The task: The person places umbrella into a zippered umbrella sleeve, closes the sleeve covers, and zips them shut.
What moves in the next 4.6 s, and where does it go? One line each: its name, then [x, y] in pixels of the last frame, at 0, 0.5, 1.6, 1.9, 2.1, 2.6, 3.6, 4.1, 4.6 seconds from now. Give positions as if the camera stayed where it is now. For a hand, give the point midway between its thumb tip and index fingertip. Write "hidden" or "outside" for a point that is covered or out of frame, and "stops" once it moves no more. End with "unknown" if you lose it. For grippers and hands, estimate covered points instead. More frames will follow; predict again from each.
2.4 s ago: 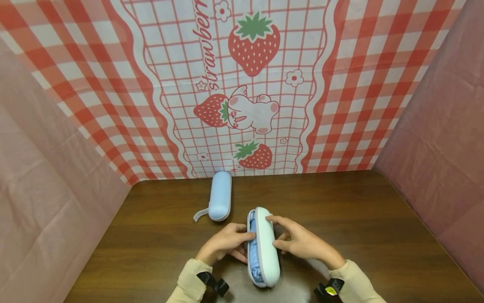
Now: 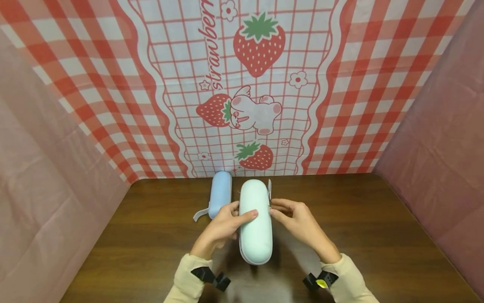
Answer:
right hand: [274, 205] [275, 210] [277, 215] [277, 214] [276, 214] [278, 216] [274, 222] stops

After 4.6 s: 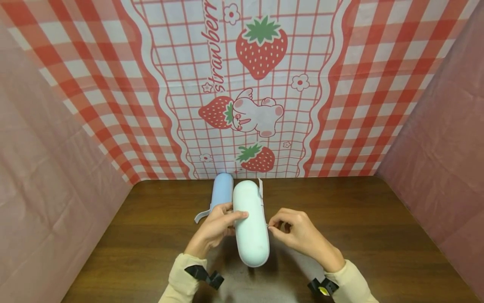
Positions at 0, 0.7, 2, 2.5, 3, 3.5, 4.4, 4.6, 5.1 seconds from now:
mint green zippered umbrella case: [251, 223] [247, 220] [246, 216] [244, 214] [244, 213] [241, 210] [239, 209] stops
left hand: [251, 209] [247, 204] [245, 204] [244, 202] [243, 201] [239, 199] [237, 198] stops
right hand: [274, 227] [272, 230] [273, 231] [272, 232] [273, 234] [272, 236] [270, 239] [269, 241] [267, 243]

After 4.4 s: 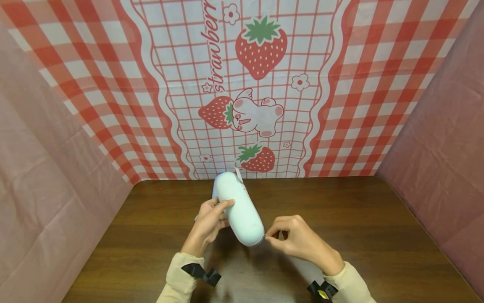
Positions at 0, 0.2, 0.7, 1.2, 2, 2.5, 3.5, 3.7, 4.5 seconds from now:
mint green zippered umbrella case: [239, 209] [238, 207] [238, 206] [239, 207] [249, 211] [251, 208] [263, 215] [262, 226] [266, 258]
left hand: [237, 198] [236, 197] [236, 197] [237, 196] [245, 200] [245, 199] [227, 190] [232, 193] [271, 230]
right hand: [270, 239] [269, 241] [267, 243] [269, 241] [266, 217] [268, 217] [289, 203] [286, 206] [277, 224]

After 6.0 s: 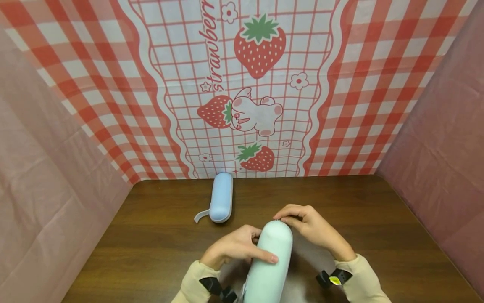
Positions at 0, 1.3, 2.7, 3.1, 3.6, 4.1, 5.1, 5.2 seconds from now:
mint green zippered umbrella case: [269, 268] [268, 267] [264, 250] [266, 252] [266, 253] [265, 251] stops
left hand: [279, 252] [277, 250] [267, 226] [267, 225] [268, 225] [266, 223] [265, 222] [263, 220]

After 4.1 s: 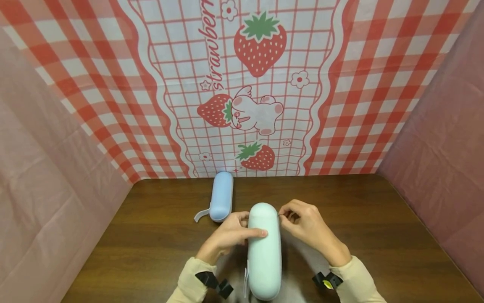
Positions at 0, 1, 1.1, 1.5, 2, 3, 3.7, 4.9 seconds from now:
mint green zippered umbrella case: [265, 251] [264, 248] [263, 247] [262, 247] [261, 247] [260, 245] stops
right hand: [285, 216] [285, 220] [284, 221] [279, 219] [282, 221] [281, 224] [282, 226] [280, 229]

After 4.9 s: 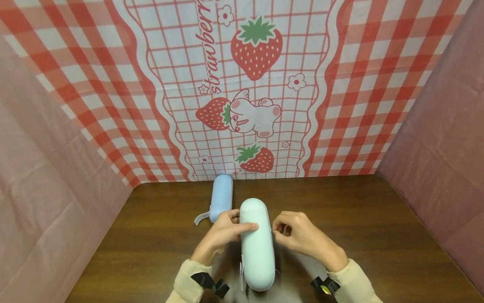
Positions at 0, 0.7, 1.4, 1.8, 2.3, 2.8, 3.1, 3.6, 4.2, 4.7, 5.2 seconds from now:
mint green zippered umbrella case: [257, 244] [255, 242] [255, 241] [255, 240] [253, 240] [252, 238] [251, 237] [251, 235] [249, 234] stops
left hand: [259, 218] [256, 217] [256, 216] [255, 215] [254, 214] [251, 212] [250, 210] [248, 209] stops
right hand: [279, 231] [277, 232] [277, 233] [277, 235] [276, 236] [276, 237] [276, 237] [275, 239] stops

